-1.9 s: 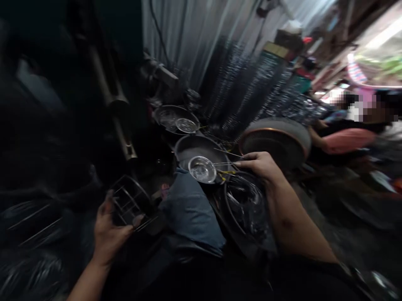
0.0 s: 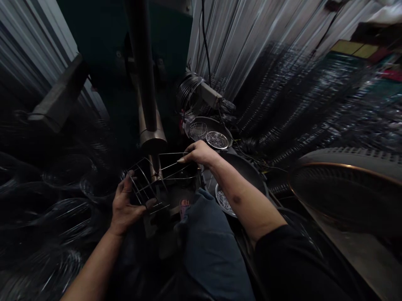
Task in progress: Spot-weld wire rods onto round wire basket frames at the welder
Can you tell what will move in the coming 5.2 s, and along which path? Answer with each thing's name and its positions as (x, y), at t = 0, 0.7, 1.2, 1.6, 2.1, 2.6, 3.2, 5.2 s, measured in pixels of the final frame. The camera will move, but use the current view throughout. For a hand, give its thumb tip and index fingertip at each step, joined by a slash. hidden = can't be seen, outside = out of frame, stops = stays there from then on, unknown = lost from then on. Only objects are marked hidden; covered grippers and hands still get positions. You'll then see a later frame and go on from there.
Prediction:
curved wire rod: (174, 164) (173, 164) (181, 158) (173, 173) (173, 170) (174, 165) (173, 166) hidden
right hand: (176, 162)/(183, 159) (178, 161)/(184, 158) (206, 153)/(210, 153) (181, 169)/(186, 169) (180, 165)/(185, 164) stops

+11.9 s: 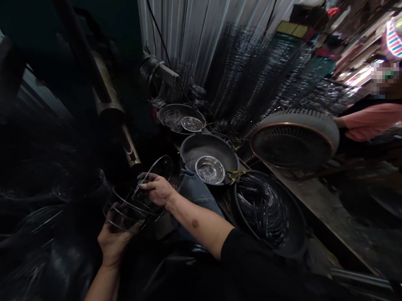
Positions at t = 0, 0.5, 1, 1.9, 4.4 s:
round wire basket frame: (126, 209) (126, 206) (126, 185) (126, 174) (121, 167)
curved wire rod: (152, 166) (154, 165) (158, 150) (151, 144) (144, 136)
right hand: (138, 186)/(140, 178) (150, 185)/(147, 174) (145, 157)/(150, 157) (139, 143)/(145, 146) (132, 137)/(139, 140)

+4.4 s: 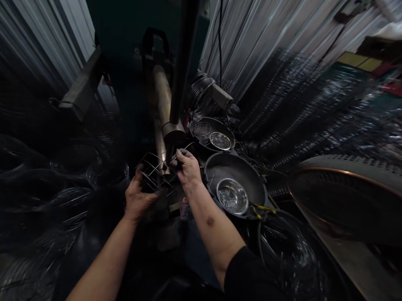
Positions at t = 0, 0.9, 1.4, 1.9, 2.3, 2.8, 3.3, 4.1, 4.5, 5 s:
round wire basket frame: (156, 174) (160, 179) (162, 241) (163, 261) (173, 268) (176, 258) (177, 257) (164, 272) (164, 294) (165, 294)
curved wire rod: (184, 149) (185, 146) (166, 194) (175, 206) (168, 177) (170, 165) (172, 164) (170, 186) (171, 218) (171, 218)
right hand: (175, 148)/(180, 152) (174, 150)/(178, 154) (130, 257)/(126, 250) (188, 201)/(181, 197) (180, 177)/(173, 172) (183, 167)/(175, 163) (185, 168)/(176, 162) (180, 190)/(175, 186) (190, 223)/(180, 215) (189, 222)/(185, 209)

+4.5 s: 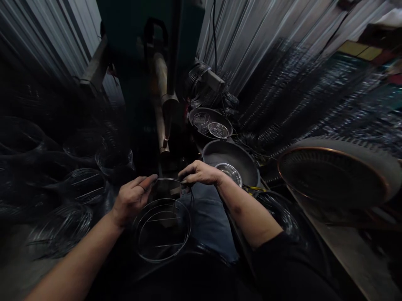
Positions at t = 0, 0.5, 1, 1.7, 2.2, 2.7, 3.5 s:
round wire basket frame: (163, 227) (163, 228) (164, 225) (170, 212) (172, 211) (171, 211) (162, 230)
curved wire rod: (168, 179) (169, 179) (167, 173) (170, 143) (171, 140) (171, 140) (169, 168)
left hand: (153, 185)/(159, 176) (154, 187)/(159, 177) (151, 182)/(156, 171) (157, 146)/(159, 146) (158, 142)/(161, 141) (158, 143)/(162, 141) (160, 170)/(161, 171)
right hand: (184, 182)/(176, 179) (183, 181)/(180, 175) (180, 176)/(173, 174) (178, 145)/(174, 145) (180, 143)/(175, 142) (180, 143)/(175, 141) (181, 171)/(179, 170)

